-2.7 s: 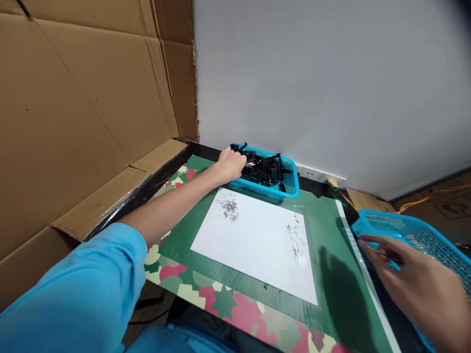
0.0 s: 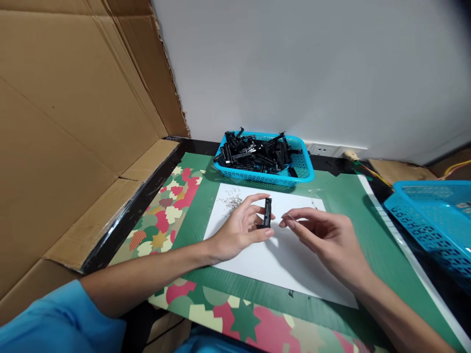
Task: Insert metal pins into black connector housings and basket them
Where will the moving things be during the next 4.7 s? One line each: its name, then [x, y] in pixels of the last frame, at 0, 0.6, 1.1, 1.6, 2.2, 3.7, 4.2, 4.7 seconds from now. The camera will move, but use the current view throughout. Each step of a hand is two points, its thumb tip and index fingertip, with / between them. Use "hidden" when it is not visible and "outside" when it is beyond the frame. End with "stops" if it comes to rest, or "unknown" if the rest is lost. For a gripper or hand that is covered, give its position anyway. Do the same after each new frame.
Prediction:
black connector housing: [267, 214] [271, 219] [270, 224] [271, 228] [271, 228] [282, 230] [274, 238] [271, 237]
left hand: [277, 235]/[271, 197] [282, 246]/[272, 200] [283, 254]/[270, 205] [279, 254]/[270, 209] [283, 264]/[269, 210] [267, 235]/[273, 227] [266, 239]/[264, 240] [267, 241]/[262, 241]
right hand: [287, 222]/[284, 221] [290, 230]/[279, 229] [286, 234]/[277, 234] [284, 236]/[276, 240] [279, 241]/[275, 242] [306, 226]/[283, 216] [278, 223]/[282, 240] [274, 228]/[275, 238]

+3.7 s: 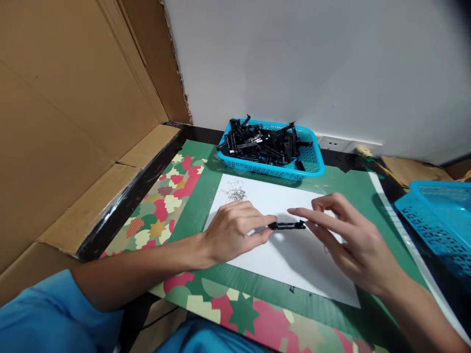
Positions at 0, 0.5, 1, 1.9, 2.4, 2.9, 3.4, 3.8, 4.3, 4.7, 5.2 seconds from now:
black connector housing: [287, 226] [277, 233] [274, 233] [243, 174] [227, 170] [243, 181] [254, 187] [254, 188] [257, 187] [267, 200] [280, 221]
thin metal pick tool: hidden [299, 216] [293, 219] [263, 208] [251, 204] hidden hidden hidden hidden hidden [299, 209]
left hand: [271, 230]/[277, 222] [269, 234]/[267, 234] [270, 236]/[265, 236] [247, 179]/[244, 173] [233, 170]/[234, 172] [251, 183]/[255, 189] [262, 197]/[267, 195] [262, 199]/[265, 198] [264, 197]/[263, 199] [274, 206]/[277, 208] [279, 231]/[280, 234]
right hand: [315, 224]/[292, 211] [285, 219]/[288, 236] [280, 223]/[279, 233] [289, 209]/[282, 210] [252, 209]/[248, 210] [264, 198]/[262, 200] [273, 191]/[271, 195] [274, 191]/[272, 197] [269, 195]/[267, 203] [290, 192]/[291, 200] [292, 217]/[293, 225]

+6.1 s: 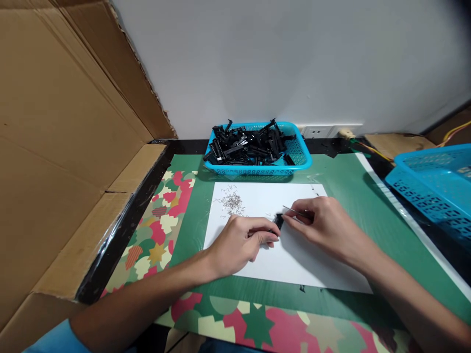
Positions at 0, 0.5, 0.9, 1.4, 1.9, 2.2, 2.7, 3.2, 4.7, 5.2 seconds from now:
black connector housing: [277, 224] [278, 222] [278, 222] [277, 218] [279, 221] [280, 217] [326, 221] hidden hidden hidden
thin metal pick tool: [291, 210] [290, 204] [292, 198] [292, 202] [296, 197] hidden hidden hidden hidden [271, 207]
left hand: [274, 234]/[280, 239] [274, 234]/[280, 238] [272, 233]/[279, 238] [274, 226]/[277, 232] [278, 228]/[278, 233] [274, 220]/[271, 220] [278, 221]/[279, 222] [280, 226]/[278, 232] [260, 204]/[263, 203] [244, 190]/[250, 210]
right hand: [287, 214]/[299, 229] [290, 197]/[287, 204] [286, 198]/[287, 207] [287, 204]/[284, 212] [293, 195]/[289, 206] [290, 210]/[280, 206] [356, 236]/[344, 236] unknown

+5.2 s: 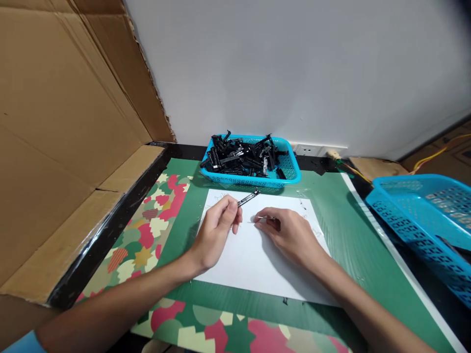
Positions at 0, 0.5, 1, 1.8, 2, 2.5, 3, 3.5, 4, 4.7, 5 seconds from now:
black connector housing: [247, 199] [245, 206] [248, 213] [247, 201] [249, 216] [251, 222] [249, 227] [267, 231] [260, 225] stops
thin metal pick tool: [261, 218] [258, 222] [262, 225] hidden hidden hidden [266, 221] [290, 210] [279, 220] [278, 222] [276, 222]
left hand: [237, 199]/[240, 218] [229, 194]/[230, 216] [235, 198]/[233, 220] [245, 205]/[247, 206] [252, 214]/[251, 216] [262, 226]/[263, 233] [259, 227]/[255, 239] [266, 232]/[273, 239] [267, 234]/[267, 252] [264, 227]/[270, 238] [263, 226]/[271, 237]
right hand: [260, 222]/[255, 221] [267, 218]/[266, 226] [266, 225]/[264, 228] [277, 210]/[279, 217] [274, 208]/[275, 217] [261, 218]/[258, 222] [262, 223]/[260, 225] [279, 209]/[282, 214] [268, 220]/[269, 227] [265, 220]/[267, 227] [264, 220]/[267, 228]

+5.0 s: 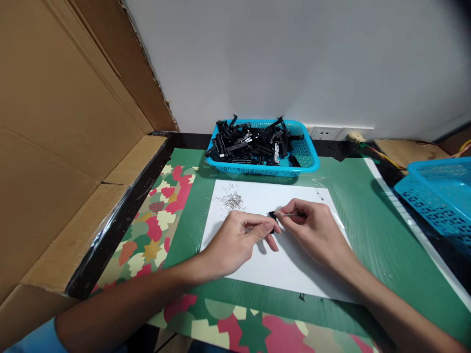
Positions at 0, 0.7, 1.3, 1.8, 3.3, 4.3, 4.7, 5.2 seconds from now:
black connector housing: [272, 220] [274, 223] [276, 224] [277, 223] [266, 200] [265, 209] [270, 211] [276, 213]
thin metal pick tool: [290, 215] [293, 207] [296, 199] [295, 203] [320, 198] [295, 232] [301, 225] [296, 251]
left hand: [278, 221]/[286, 232] [279, 221]/[281, 238] [280, 224]/[284, 241] [276, 224]/[281, 242] [271, 214]/[277, 221] [278, 222]/[273, 232] [271, 220]/[270, 220] [266, 234]/[264, 226]
right hand: [277, 212]/[280, 221] [296, 198]/[283, 200] [284, 199]/[287, 209] [283, 206]/[288, 215] [314, 202]/[316, 206] [279, 228]/[277, 231] [287, 221]/[288, 226] [293, 233]/[281, 238]

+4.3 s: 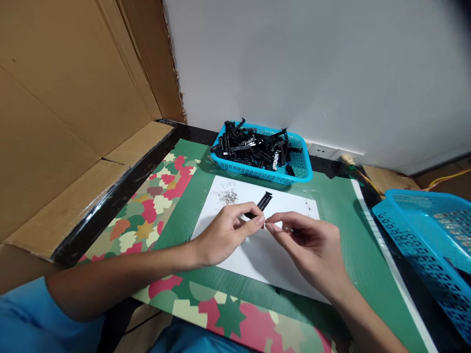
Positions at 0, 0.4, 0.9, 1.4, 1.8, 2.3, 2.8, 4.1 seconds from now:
black connector housing: [260, 206] [264, 208] [268, 212] [269, 214] [269, 213] [273, 220] [264, 225] [261, 231]
thin metal pick tool: [283, 230] [289, 225] [281, 246] [284, 256] [284, 257] [291, 251] [281, 237] [273, 214]
left hand: [270, 218]/[263, 228] [264, 215]/[263, 217] [256, 229]/[255, 222] [255, 231]/[255, 228] [266, 228]/[255, 227] [266, 224]/[261, 215] [257, 230]/[261, 223] [257, 230]/[254, 233]
right hand: [270, 225]/[267, 228] [278, 220]/[277, 225] [281, 231]/[270, 234] [281, 235]/[267, 231] [282, 233]/[269, 226] [286, 226]/[273, 222] [283, 233]/[274, 232] [269, 215]/[270, 217]

